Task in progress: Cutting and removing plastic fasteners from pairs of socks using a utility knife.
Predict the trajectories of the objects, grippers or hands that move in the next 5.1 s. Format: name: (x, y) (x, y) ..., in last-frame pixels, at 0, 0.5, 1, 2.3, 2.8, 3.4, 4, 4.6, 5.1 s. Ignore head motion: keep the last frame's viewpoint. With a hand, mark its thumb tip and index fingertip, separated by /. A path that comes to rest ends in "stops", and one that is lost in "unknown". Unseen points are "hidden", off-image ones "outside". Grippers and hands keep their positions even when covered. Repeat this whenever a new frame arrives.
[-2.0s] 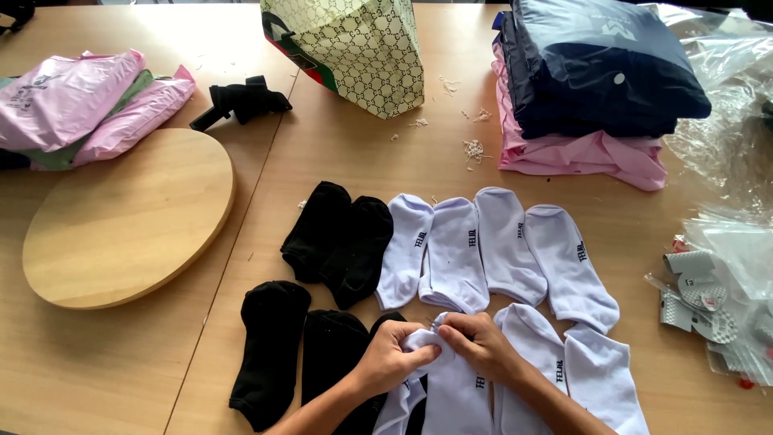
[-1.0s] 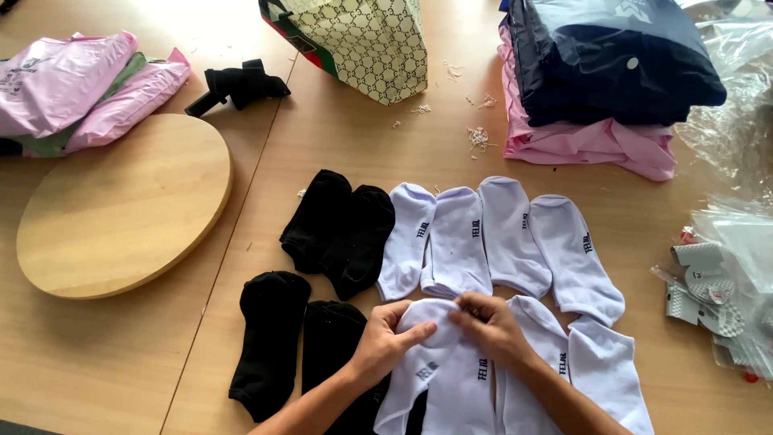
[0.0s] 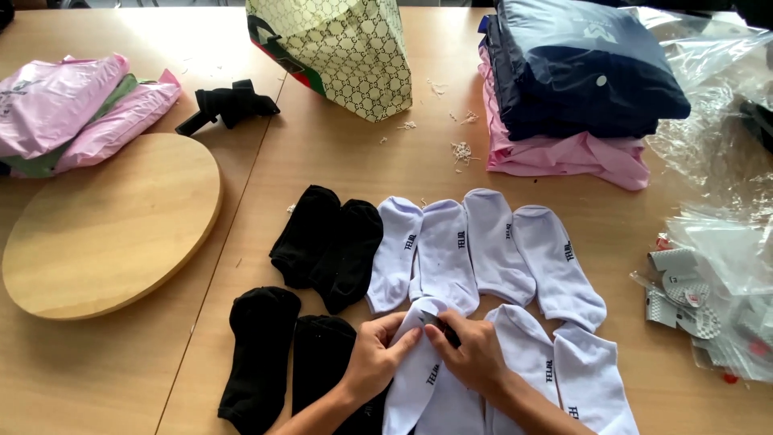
black thread snips: (443, 329) (443, 328) (456, 318) (450, 328) (453, 329) (449, 329) (445, 330) (457, 325) (445, 330)
right hand: (430, 329)/(437, 324) (431, 328)/(436, 328) (442, 315)/(449, 327) (435, 326)/(439, 331) (436, 323)/(441, 331) (478, 290)/(471, 307) (428, 328)/(438, 333) (438, 320)/(447, 326) (429, 325)/(442, 334)

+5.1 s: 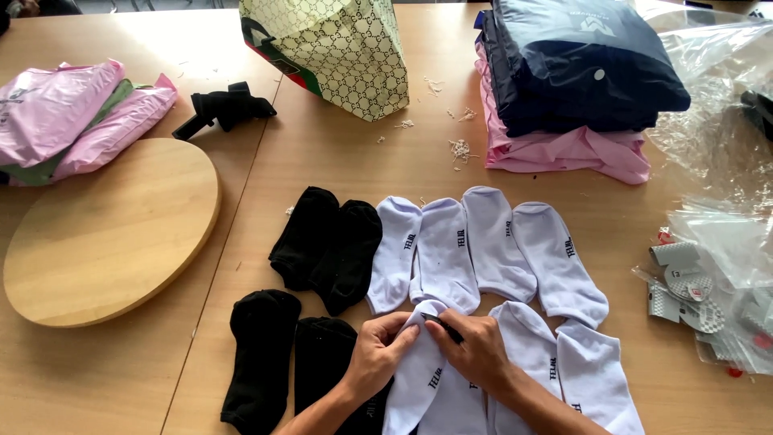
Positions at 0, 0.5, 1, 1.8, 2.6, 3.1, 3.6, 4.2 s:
white ankle sock with black lettering: (418, 372) (415, 370) (418, 365) (413, 368) (416, 369) (457, 349) (448, 354) (449, 350)
black thread snips: (447, 329) (456, 325) (465, 321) (458, 318) (467, 318) (516, 279) (534, 310) (521, 301)
left hand: (418, 327)/(431, 324) (416, 323)/(421, 318) (404, 315)/(414, 315) (407, 315)/(421, 317) (415, 324)/(422, 294) (467, 354)/(469, 304) (472, 336)/(464, 285) (477, 337)/(480, 280)
right hand: (430, 324)/(443, 333) (469, 292)/(463, 311) (443, 319)/(445, 323) (446, 317)/(443, 320) (446, 319)/(447, 318) (492, 297)/(485, 303) (502, 316)/(511, 303) (490, 314)/(494, 318)

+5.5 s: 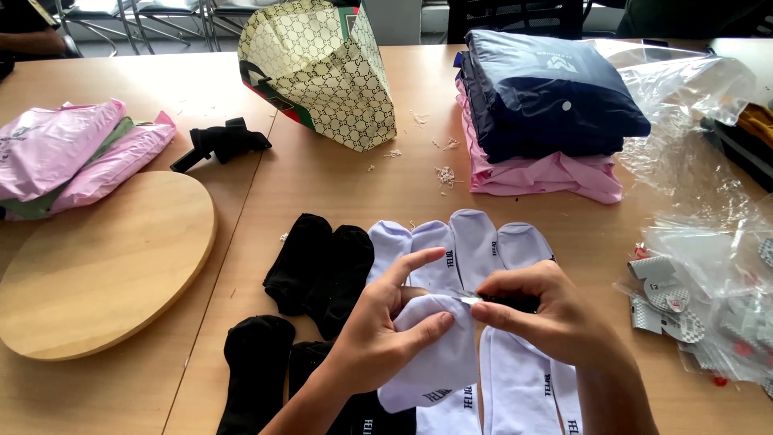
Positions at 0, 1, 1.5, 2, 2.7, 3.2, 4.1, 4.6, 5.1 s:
white ankle sock with black lettering: (435, 355) (434, 363) (436, 378) (436, 381) (474, 333) (456, 358) (453, 344) (451, 365) (429, 372)
black thread snips: (501, 301) (485, 306) (485, 314) (482, 316) (536, 271) (506, 299) (508, 296) (492, 312) (491, 309)
left hand: (453, 315)/(448, 253) (458, 331)/(452, 252) (464, 352)/(454, 252) (464, 357)/(457, 253) (452, 324)/(444, 330) (445, 324)/(450, 324) (440, 327)/(437, 337) (445, 336)/(427, 354) (453, 340)/(439, 354)
right hand: (470, 310)/(480, 325) (461, 318)/(467, 331) (458, 329)/(473, 339) (457, 333)/(469, 341) (508, 283)/(515, 283) (482, 307)/(486, 308) (490, 312)/(489, 308) (467, 317)/(471, 331) (454, 334)/(468, 319)

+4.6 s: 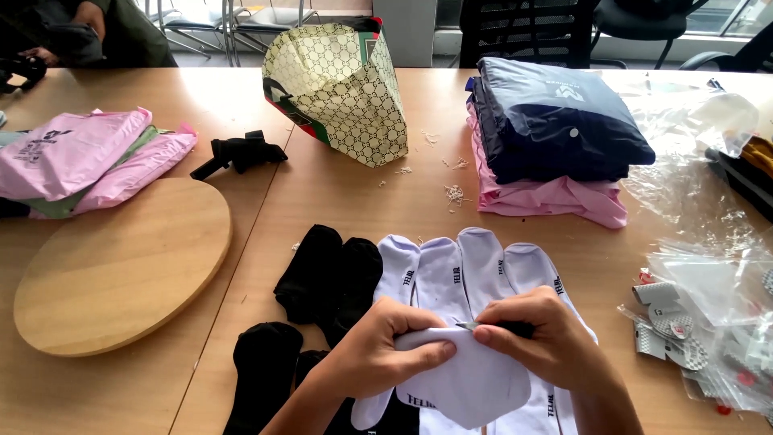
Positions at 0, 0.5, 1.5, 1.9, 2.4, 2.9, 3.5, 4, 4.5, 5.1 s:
white ankle sock with black lettering: (459, 377) (437, 383) (439, 369) (433, 374) (434, 376) (439, 375) (441, 371) (437, 372) (470, 327) (441, 312)
black thread snips: (499, 327) (498, 324) (502, 312) (491, 326) (493, 329) (502, 325) (511, 325) (504, 325) (558, 309) (556, 300)
left hand: (454, 348)/(436, 365) (462, 353)/(447, 366) (451, 343)/(453, 345) (451, 344)/(458, 344) (457, 349)/(451, 356) (455, 347)/(459, 347) (445, 328)/(453, 332) (447, 344)/(465, 332) (438, 335)/(438, 258) (426, 287)/(436, 275)
right hand: (475, 332)/(478, 345) (462, 347)/(475, 334) (484, 325)/(477, 313) (465, 343)/(464, 325) (465, 336)/(468, 333) (473, 357)/(471, 325) (500, 345)/(495, 338) (478, 346)/(479, 309) (525, 315)/(537, 294) (526, 293)/(537, 270)

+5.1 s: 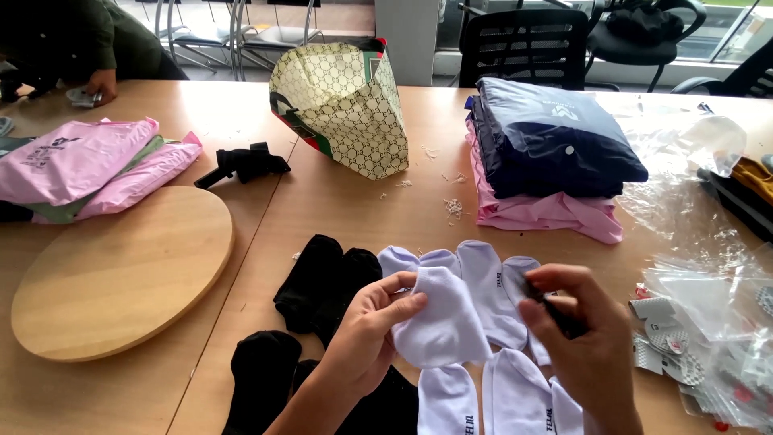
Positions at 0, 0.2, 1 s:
white ankle sock with black lettering: (440, 321) (429, 350) (440, 342)
black thread snips: (552, 312) (521, 317) (511, 322)
left hand: (425, 296)/(435, 285) (431, 310)/(442, 303) (449, 321)/(440, 315)
right hand: (523, 305)/(533, 282) (496, 322)/(503, 299) (474, 328)/(486, 318)

